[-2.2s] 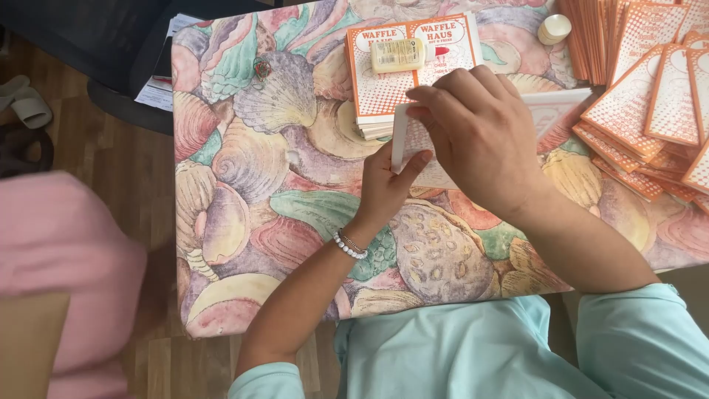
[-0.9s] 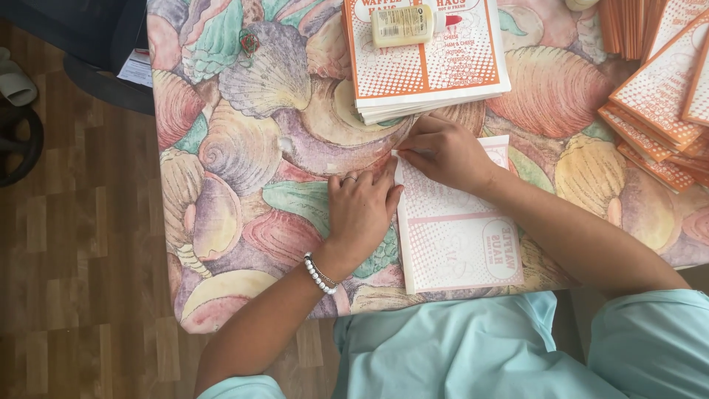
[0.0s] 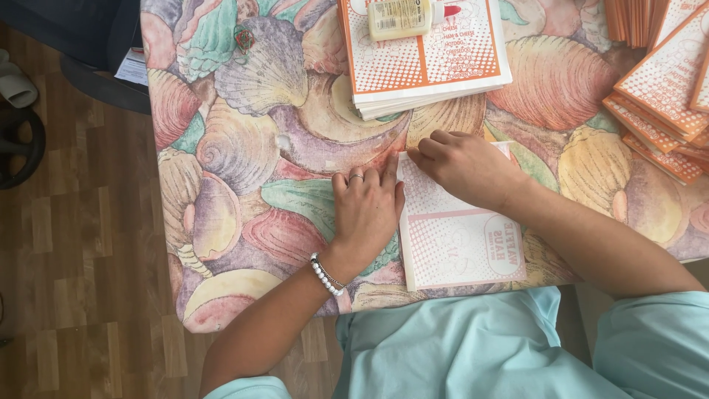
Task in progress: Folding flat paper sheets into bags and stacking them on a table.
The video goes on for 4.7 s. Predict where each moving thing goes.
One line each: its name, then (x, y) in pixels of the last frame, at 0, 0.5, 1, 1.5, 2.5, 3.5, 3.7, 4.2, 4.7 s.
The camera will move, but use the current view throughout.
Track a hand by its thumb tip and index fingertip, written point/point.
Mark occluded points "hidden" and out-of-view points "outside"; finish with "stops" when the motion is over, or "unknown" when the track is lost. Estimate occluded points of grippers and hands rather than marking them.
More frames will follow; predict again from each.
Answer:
left hand: (401, 183)/(396, 154) (400, 184)/(396, 150) (395, 185)/(419, 145) (399, 182)/(417, 150) (406, 180)/(434, 147) (412, 179)/(433, 150) (405, 174)/(416, 153) (404, 172)/(420, 153) (424, 175)/(411, 154)
right hand: (423, 163)/(430, 162) (426, 158)/(417, 159) (436, 157)/(426, 159) (503, 141)/(492, 143) (495, 156)/(459, 144) (499, 143)/(485, 142) (449, 164)/(441, 161) (446, 163)/(442, 164) (499, 155)/(499, 158)

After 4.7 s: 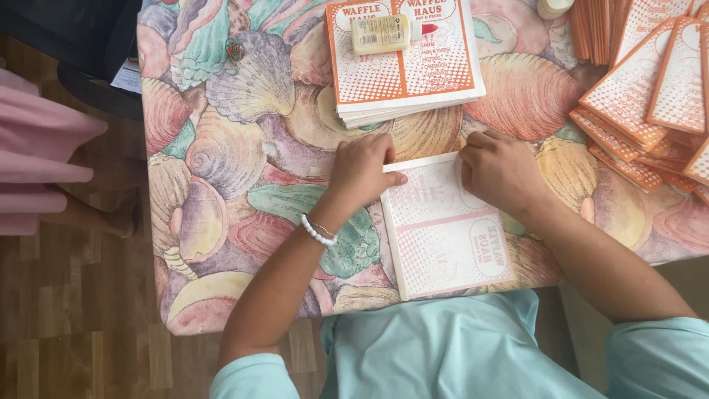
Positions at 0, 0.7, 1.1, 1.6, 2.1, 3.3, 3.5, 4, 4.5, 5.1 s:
orange and white Waffle Haus paper bag sheet: (445, 221) (459, 136) (455, 137) (424, 172) (409, 157) (433, 162) (426, 162) (419, 160) (407, 163) (425, 166)
left hand: (403, 182)/(391, 162) (396, 148)/(394, 131) (387, 145)/(387, 136) (366, 134)/(370, 131) (366, 116)/(368, 105) (417, 134)/(414, 127) (411, 130)/(408, 126) (404, 136)/(410, 139) (389, 126)/(385, 128) (406, 148)/(397, 147)
right hand: (473, 163)/(473, 166) (464, 133)/(477, 119) (462, 136)/(473, 124) (461, 157)/(459, 153) (480, 164)/(471, 89) (445, 151)/(454, 117) (457, 147)/(469, 97) (436, 167)/(451, 141) (473, 147)/(485, 96) (487, 146)/(499, 143)

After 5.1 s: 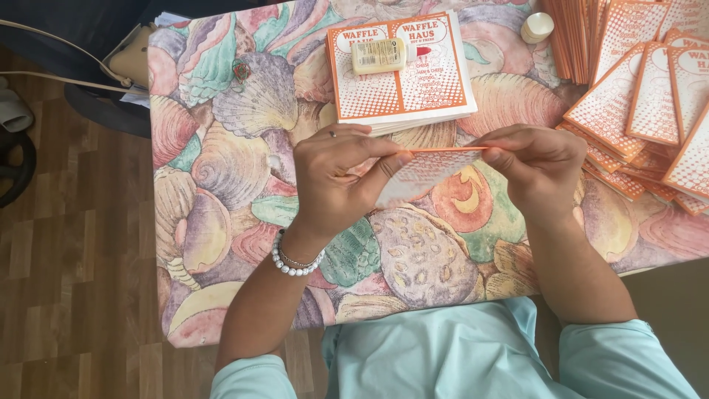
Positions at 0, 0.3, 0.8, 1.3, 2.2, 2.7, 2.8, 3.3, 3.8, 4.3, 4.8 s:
orange and white Waffle Haus paper bag sheet: (427, 172) (438, 189) (423, 177) (408, 130) (420, 198) (426, 192) (428, 191) (416, 191) (427, 190) stops
left hand: (410, 154)/(402, 152) (414, 148)/(407, 144) (397, 128)/(396, 131) (388, 129)/(384, 131) (387, 215)/(395, 188) (390, 215)/(398, 186) (389, 217)/(398, 186) (388, 215)/(397, 186) (393, 220)/(409, 196) (392, 218)/(399, 187) (391, 220)/(410, 192)
right hand: (483, 155)/(494, 151) (491, 137)/(500, 128) (451, 135)/(480, 106) (413, 158)/(414, 163) (411, 230)/(410, 226) (446, 227)/(440, 224) (446, 223)/(442, 218) (430, 176)/(425, 176) (439, 232)/(425, 228) (427, 197)/(407, 177) (478, 185)/(478, 184)

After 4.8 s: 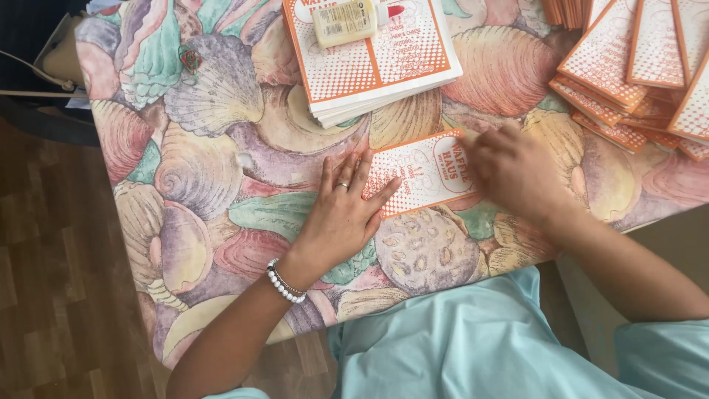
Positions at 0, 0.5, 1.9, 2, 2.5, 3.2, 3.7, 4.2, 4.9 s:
orange and white Waffle Haus paper bag sheet: (418, 174) (419, 173) (396, 129) (407, 115) (691, 55) (650, 61) stops
left hand: (382, 211)/(399, 177) (383, 212)/(393, 175) (351, 134)/(349, 138) (367, 125)/(363, 124) (633, 49)/(598, 70) (340, 117)/(326, 88) (328, 100)/(324, 101) (325, 94)/(308, 70) (326, 92)/(321, 96)
right hand: (471, 160)/(471, 159) (447, 193)/(425, 179) (567, 128)/(574, 115) (591, 227)/(652, 198) (581, 390)/(571, 387) (355, 147)/(344, 135) (364, 96)/(359, 92) (368, 87)/(356, 76) (366, 96)/(349, 83)

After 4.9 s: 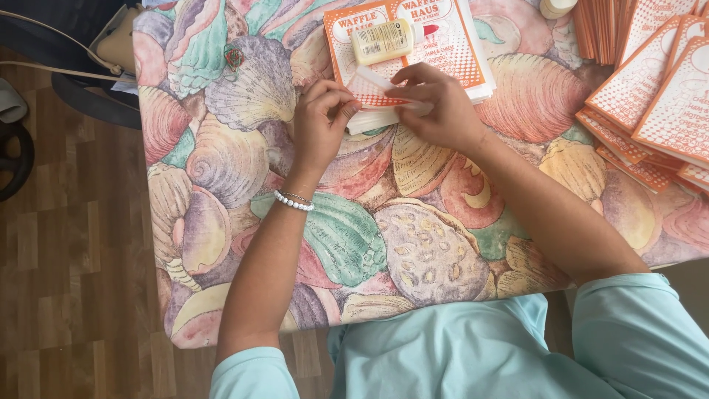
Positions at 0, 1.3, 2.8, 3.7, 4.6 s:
orange and white Waffle Haus paper sheet: (405, 53) (405, 56) outside (412, 116) (414, 117)
small glue bottle with red tip: (388, 41) (388, 41) (373, 37) stops
left hand: (362, 100)/(356, 104) (359, 100)/(357, 94) outside (336, 119)/(341, 108) (333, 135)/(342, 132)
right hand: (399, 108)/(384, 94) (384, 106)/(386, 93) (381, 49)/(399, 27) (451, 130)/(470, 106) (465, 128)/(479, 103)

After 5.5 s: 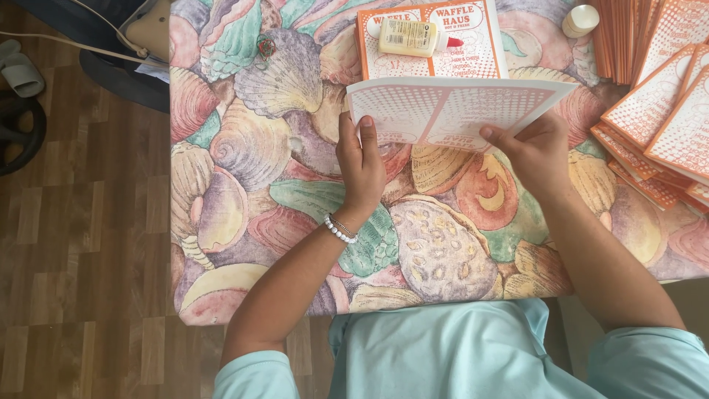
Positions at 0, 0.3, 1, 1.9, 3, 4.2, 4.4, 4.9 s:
orange and white Waffle Haus paper sheet: (441, 112) (440, 114) (466, 205) (450, 206) stops
left hand: (364, 123)/(373, 113) (367, 120)/(373, 125) (391, 198)/(391, 205) (387, 162)/(391, 160) (388, 169)/(389, 173) (390, 172)/(385, 173) (390, 173)/(386, 173) (374, 170)/(367, 181)
right hand: (480, 135)/(501, 92) (479, 120)/(525, 53) (452, 132)/(451, 138) (430, 155)/(422, 148) (442, 167)/(439, 166) (442, 170)/(418, 164) stops

